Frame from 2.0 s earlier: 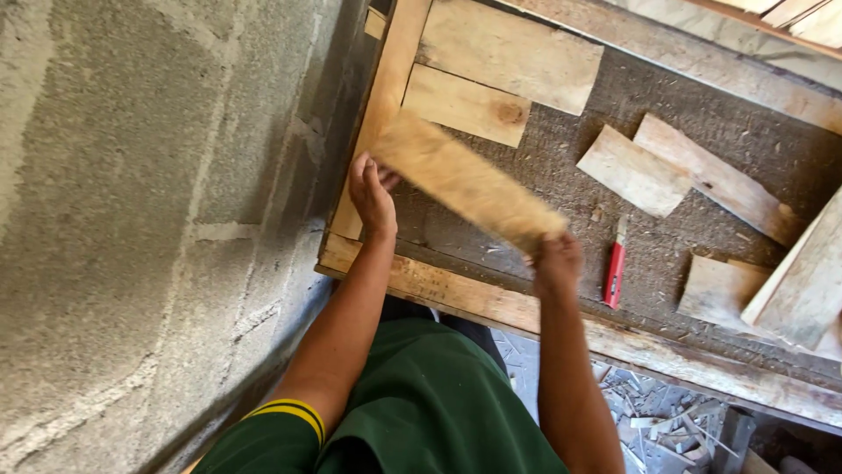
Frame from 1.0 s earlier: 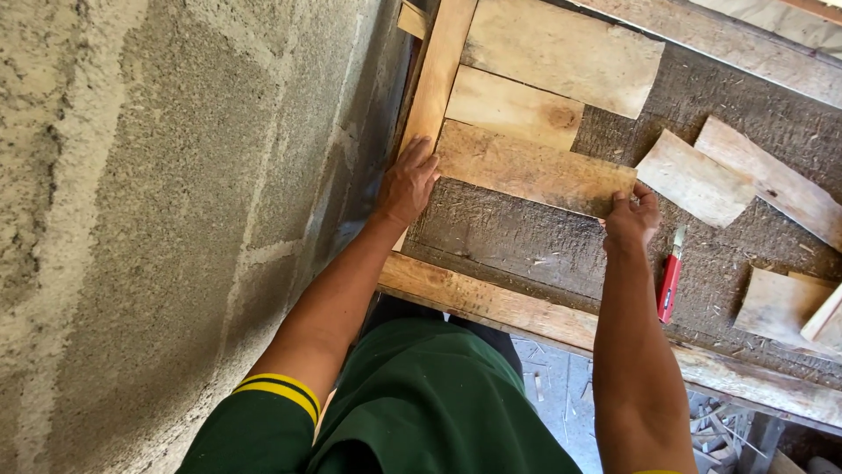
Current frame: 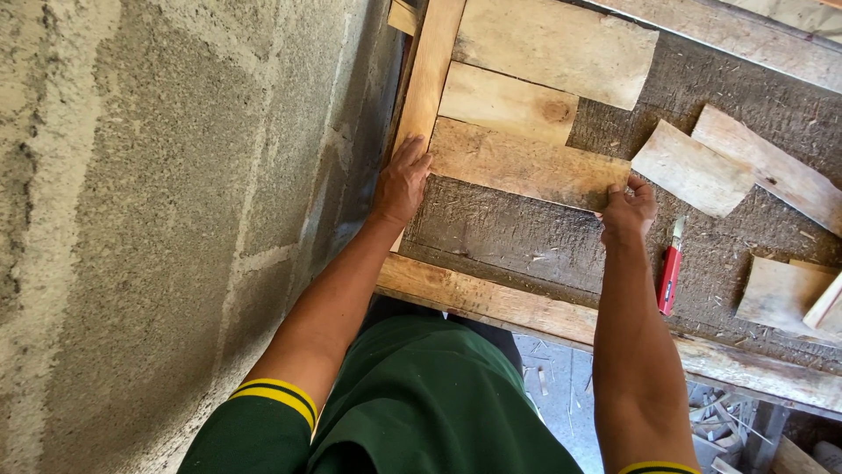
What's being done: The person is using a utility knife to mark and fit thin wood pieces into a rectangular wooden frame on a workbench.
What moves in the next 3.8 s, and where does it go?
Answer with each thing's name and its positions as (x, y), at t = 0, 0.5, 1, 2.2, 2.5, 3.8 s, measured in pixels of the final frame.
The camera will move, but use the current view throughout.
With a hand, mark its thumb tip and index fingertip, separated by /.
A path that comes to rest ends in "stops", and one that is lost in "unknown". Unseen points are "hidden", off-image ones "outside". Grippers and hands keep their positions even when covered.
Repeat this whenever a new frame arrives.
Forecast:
left hand: (423, 169)/(430, 155) (423, 169)/(429, 154) (421, 168)/(427, 155) (415, 157)/(431, 156) (412, 159)/(430, 156) (421, 152)/(428, 137)
right hand: (613, 185)/(620, 180) (610, 185)/(619, 180) (601, 191)/(614, 188) (600, 195)/(613, 191) (600, 195)/(611, 192) (615, 198)/(629, 200)

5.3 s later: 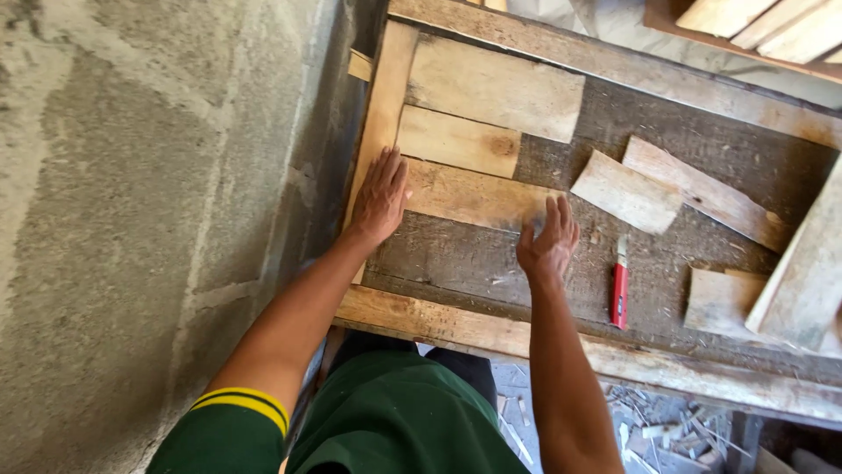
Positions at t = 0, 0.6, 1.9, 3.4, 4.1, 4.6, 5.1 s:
long stained wood veneer strip: (479, 196) (470, 211) stops
red utility knife: (620, 287) (618, 299) (718, 261) (489, 283) (490, 296) (486, 307) (481, 300)
short pale wood veneer piece: (626, 192) (626, 192) (650, 215) (425, 262) (425, 282) (422, 286) (417, 288)
left hand: (407, 189)/(403, 156) (484, 328)/(477, 288) (490, 319)/(483, 294) (355, 267)/(374, 244) (353, 269)/(366, 250) (360, 305)/(358, 291) (357, 307)/(364, 293)
right hand: (527, 223)/(551, 198) (595, 302)/(620, 292) (677, 232)/(682, 236) (481, 264)/(486, 261) (482, 280)/(488, 273) (476, 289)/(483, 289) (473, 287)/(479, 285)

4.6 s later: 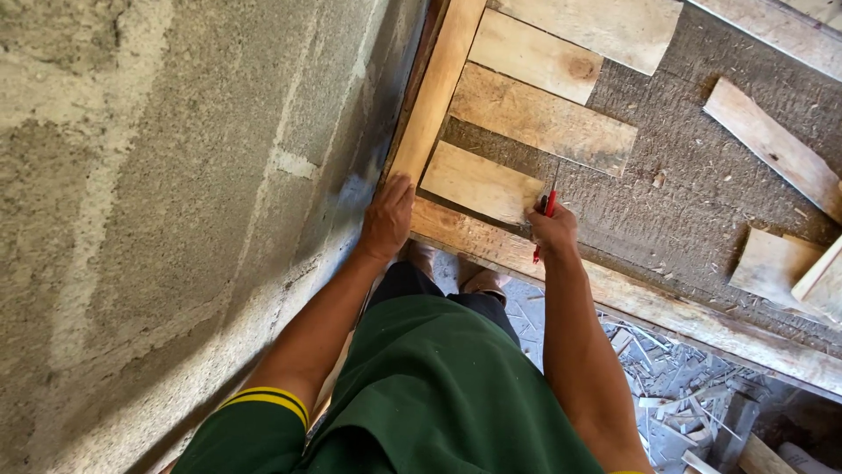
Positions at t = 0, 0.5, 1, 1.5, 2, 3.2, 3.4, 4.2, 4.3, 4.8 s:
red utility knife: (549, 208) (541, 205) (538, 202) (535, 202) (577, 220) (684, 250) (679, 247) (677, 244) (676, 244) (670, 241)
short pale wood veneer piece: (480, 183) (475, 184) (471, 183) (470, 185) (508, 196) (639, 223) (633, 223) stops
left hand: (409, 196)/(410, 182) (404, 200)/(412, 188) (401, 202)/(410, 189) (402, 202)/(411, 188) (392, 203)/(401, 191) (639, 245)/(655, 228) (631, 237)/(655, 221) stops
right hand: (524, 207)/(532, 209) (519, 208)/(525, 208) (515, 205)/(524, 210) (514, 208)/(524, 211) (554, 218)/(558, 220) (684, 261)/(692, 242) (678, 257)/(687, 240) (676, 259)/(682, 238) (674, 261)/(682, 239) (668, 262)/(679, 236)

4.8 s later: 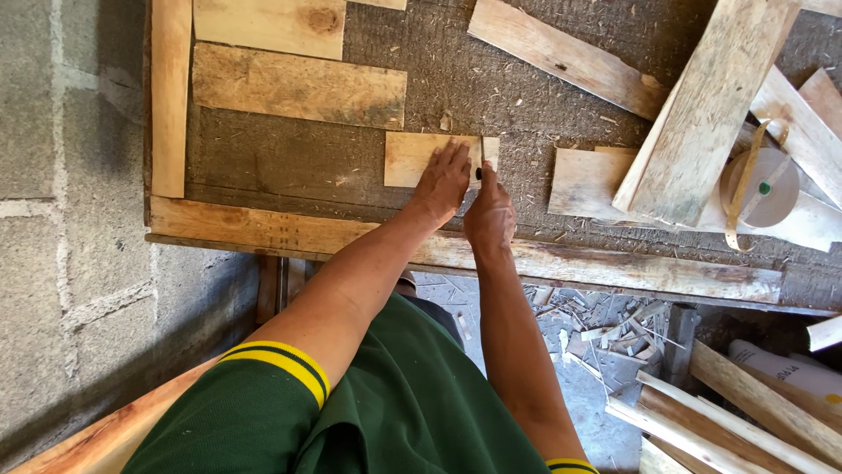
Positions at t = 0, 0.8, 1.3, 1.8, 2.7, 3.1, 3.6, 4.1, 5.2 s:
red utility knife: (480, 172) (481, 183) (479, 196) (476, 209) (474, 225) (486, 193) (477, 173) (474, 172) (474, 200)
left hand: (450, 181)/(467, 158) (452, 186)/(469, 152) (453, 184)/(468, 158) (466, 184)/(466, 161) (462, 180)/(460, 166) (458, 178)/(457, 170) (451, 186)/(458, 168) (446, 185)/(456, 172) (458, 197)/(459, 172)
right hand: (485, 194)/(487, 165) (487, 207)/(485, 178) (486, 218)/(482, 193) (481, 237)/(482, 205) (481, 250)/(479, 218) (491, 209)/(492, 189) (481, 192)/(485, 167) (479, 192)/(482, 167) (479, 213)/(477, 193)

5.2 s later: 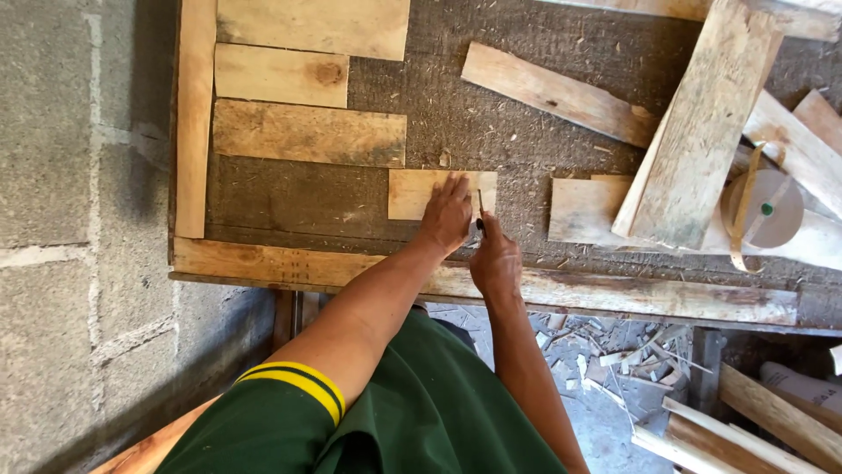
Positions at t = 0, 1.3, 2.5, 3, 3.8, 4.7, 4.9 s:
red utility knife: (480, 221) (487, 259) (476, 208) (475, 207) (476, 213) (479, 206) (480, 206)
left hand: (465, 220)/(465, 196) (460, 221)/(461, 209) (456, 220)/(455, 218) stops
right hand: (485, 234)/(483, 215) (489, 276)/(489, 254) (478, 226)/(486, 202) (476, 226)/(485, 201) (485, 229)/(482, 207) (485, 220)/(486, 199) (484, 222)/(485, 200)

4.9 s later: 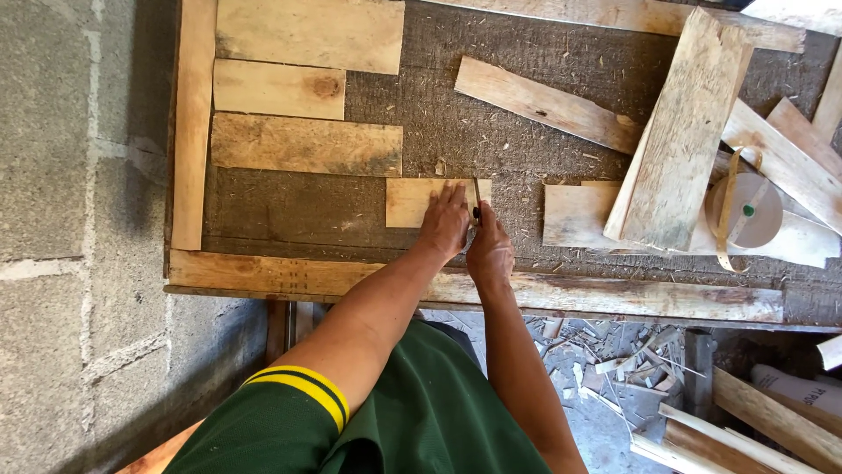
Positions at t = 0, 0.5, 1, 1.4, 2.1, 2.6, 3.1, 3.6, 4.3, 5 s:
red utility knife: (478, 211) (475, 205) (480, 254) (478, 213) (475, 209) (473, 222) (479, 246) (498, 230) (508, 227) (348, 207)
short pale wood veneer piece: (437, 203) (434, 201) (436, 203) (435, 203) (437, 203) (435, 208) (433, 207) (435, 205) (449, 217) (293, 222)
left hand: (449, 232)/(454, 220) (456, 229)/(454, 221) (457, 231)/(456, 218) (453, 229)/(454, 214) (455, 225)/(456, 216) (455, 223)/(455, 217) (461, 236)/(463, 209) (457, 228)/(463, 208) (399, 219)/(399, 210) (227, 228)/(226, 218)
right hand: (482, 227)/(482, 205) (481, 220)/(481, 205) (489, 264)/(483, 250) (484, 227)/(483, 210) (479, 223)/(479, 199) (480, 232)/(478, 220) (486, 260)/(480, 244) (495, 242)/(498, 232) (496, 225)/(500, 228) (334, 223)/(340, 224)

